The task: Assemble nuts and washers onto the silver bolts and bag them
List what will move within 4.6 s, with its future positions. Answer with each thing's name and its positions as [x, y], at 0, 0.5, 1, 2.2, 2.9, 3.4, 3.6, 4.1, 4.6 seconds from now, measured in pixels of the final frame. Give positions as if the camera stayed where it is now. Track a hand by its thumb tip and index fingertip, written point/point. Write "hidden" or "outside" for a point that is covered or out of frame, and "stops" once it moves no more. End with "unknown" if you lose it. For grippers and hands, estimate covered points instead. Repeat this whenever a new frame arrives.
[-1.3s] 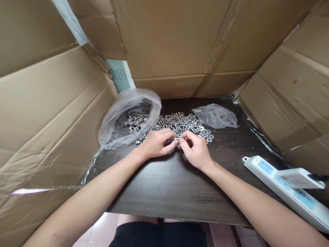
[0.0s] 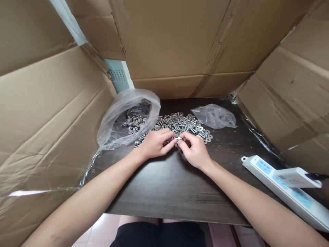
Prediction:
right hand: [179, 141]/[181, 145] [179, 140]/[180, 144] [179, 140]/[180, 144] [180, 138]/[182, 146] [181, 141]/[182, 145] [180, 140]/[182, 146] [180, 140]/[182, 147] [181, 140]/[187, 149] [181, 141]/[186, 150]

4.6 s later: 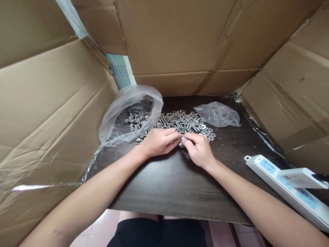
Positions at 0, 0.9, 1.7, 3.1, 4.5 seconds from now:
right hand: [183, 139]/[188, 148] [182, 138]/[183, 141] [181, 140]/[183, 143] stops

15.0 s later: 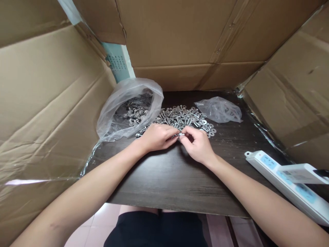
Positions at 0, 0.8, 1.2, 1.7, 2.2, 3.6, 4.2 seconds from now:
right hand: [182, 136]/[184, 140] [181, 135]/[185, 142] [181, 134]/[190, 144] [181, 136]/[188, 143] [183, 133]/[184, 139] stops

